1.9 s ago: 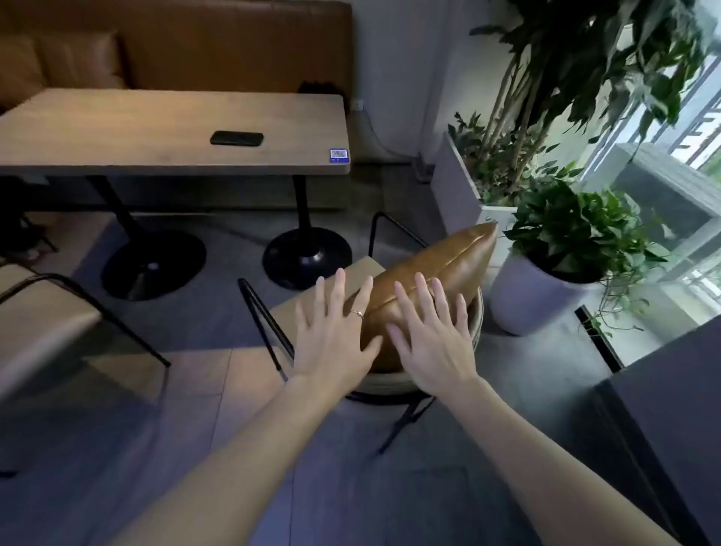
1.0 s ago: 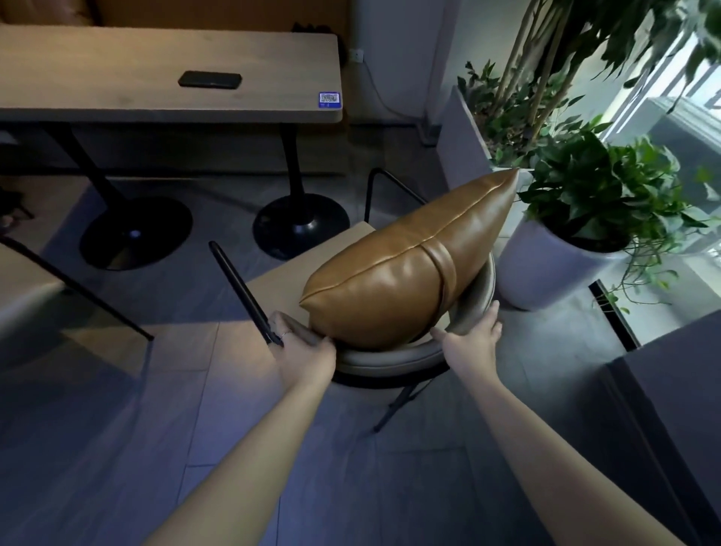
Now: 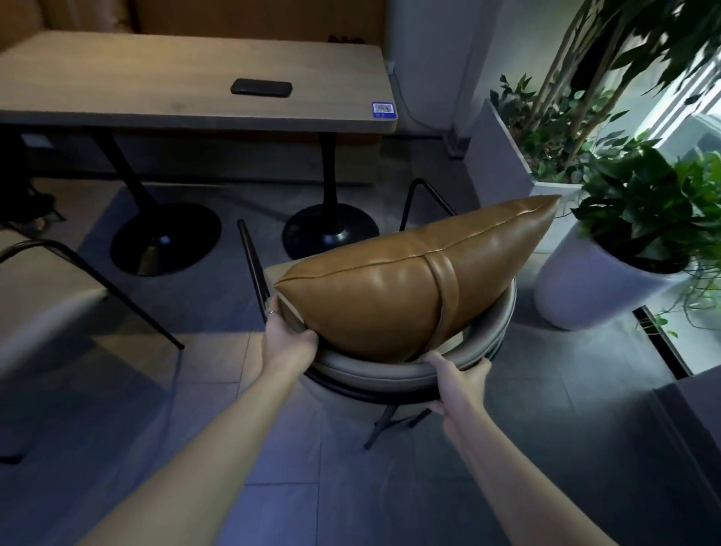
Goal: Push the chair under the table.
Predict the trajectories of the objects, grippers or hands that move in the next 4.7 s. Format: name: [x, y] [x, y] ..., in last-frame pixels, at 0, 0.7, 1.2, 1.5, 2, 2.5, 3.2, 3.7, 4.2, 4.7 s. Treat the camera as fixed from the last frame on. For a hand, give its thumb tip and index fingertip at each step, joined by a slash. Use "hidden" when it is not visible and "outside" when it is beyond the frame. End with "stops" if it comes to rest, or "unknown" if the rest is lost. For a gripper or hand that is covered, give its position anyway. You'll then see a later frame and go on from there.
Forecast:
grey armchair with brown cushion: [383, 324] [341, 303] [345, 300] [348, 302] [358, 300] [341, 284] [317, 246] [307, 232] stops
left hand: [312, 334]/[289, 292] [267, 301]/[228, 267] [286, 316]/[241, 306] [279, 322]/[277, 317] [273, 311]/[270, 311] [249, 277]/[250, 273] [228, 226]/[211, 203] [218, 208]/[203, 185] [203, 191]/[200, 175] [320, 114]/[308, 78]
right hand: [424, 355]/[462, 348] [368, 323]/[422, 330] [413, 318]/[455, 323] [434, 297]/[471, 303] [442, 303]/[451, 289] [411, 286]/[427, 274] [370, 248]/[390, 246] [352, 230]/[383, 233] [350, 229]/[383, 232] [345, 224]/[391, 229]

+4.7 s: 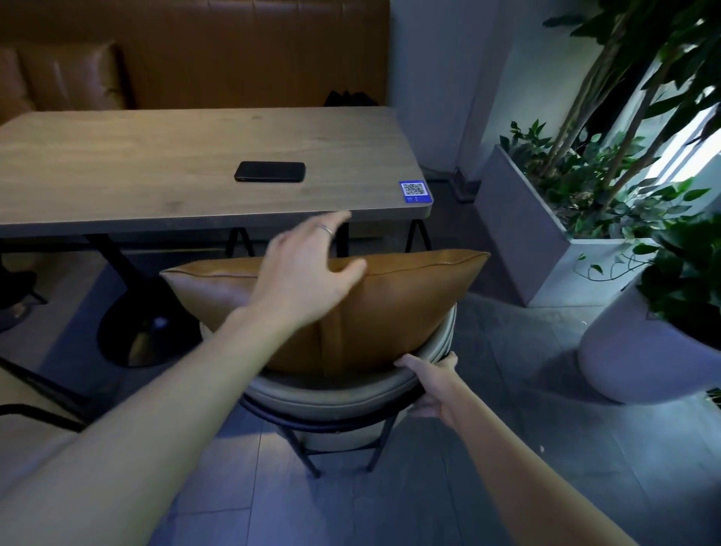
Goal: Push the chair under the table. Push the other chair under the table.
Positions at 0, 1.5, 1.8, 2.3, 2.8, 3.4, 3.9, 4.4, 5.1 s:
grey armchair with brown cushion: [332, 351] [311, 361] [317, 359] [332, 358] [320, 344] stops
left hand: [367, 256]/[346, 204] [432, 314]/[416, 251] [434, 312]/[419, 249] [407, 306]/[392, 248] outside unknown
right hand: [391, 361]/[443, 349] [424, 338]/[448, 324] [426, 338]/[449, 323] [431, 356]/[435, 359] [152, 204]/[229, 213] unknown

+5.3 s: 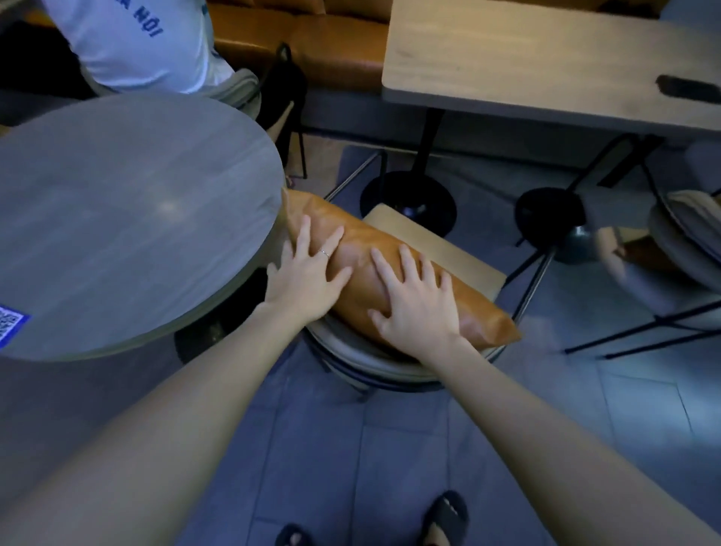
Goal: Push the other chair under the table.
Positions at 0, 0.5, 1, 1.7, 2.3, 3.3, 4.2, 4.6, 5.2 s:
grey armchair with brown cushion: [392, 304] [390, 308] [391, 309] [413, 289] [453, 260] [462, 225] [464, 211] [461, 213] [469, 219]
left hand: [350, 265]/[339, 226] [326, 295]/[282, 261] [315, 301]/[285, 275] [354, 294]/[328, 274] [375, 240]/[354, 211] [390, 207]/[366, 184] [412, 209]/[370, 180] [409, 210]/[371, 179] [411, 217]/[374, 183]
right hand: [368, 312]/[377, 248] [400, 377]/[404, 355] [419, 351]/[472, 351] [462, 328]/[493, 316] [516, 280]/[532, 269] [508, 239]/[542, 236] [425, 245]/[436, 236] [412, 235]/[425, 230] [414, 243]/[427, 238]

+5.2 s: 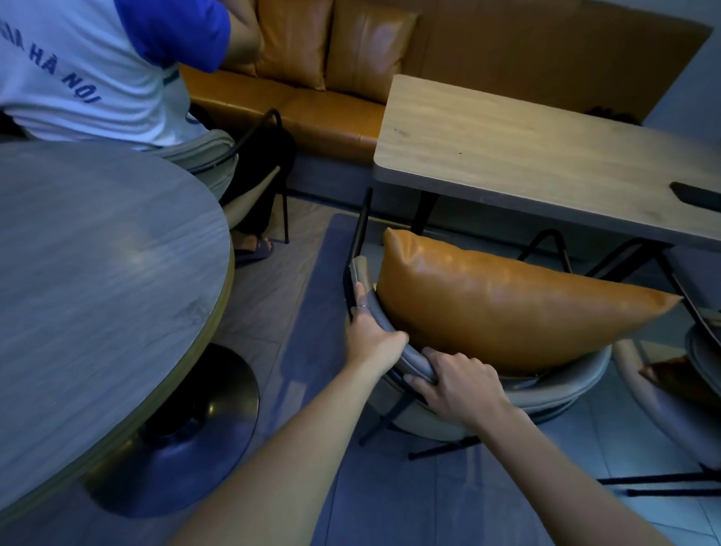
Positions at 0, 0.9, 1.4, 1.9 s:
right hand: [403, 372]/[420, 361] [391, 369]/[404, 353] [393, 374]/[410, 372] [402, 372]/[417, 373]

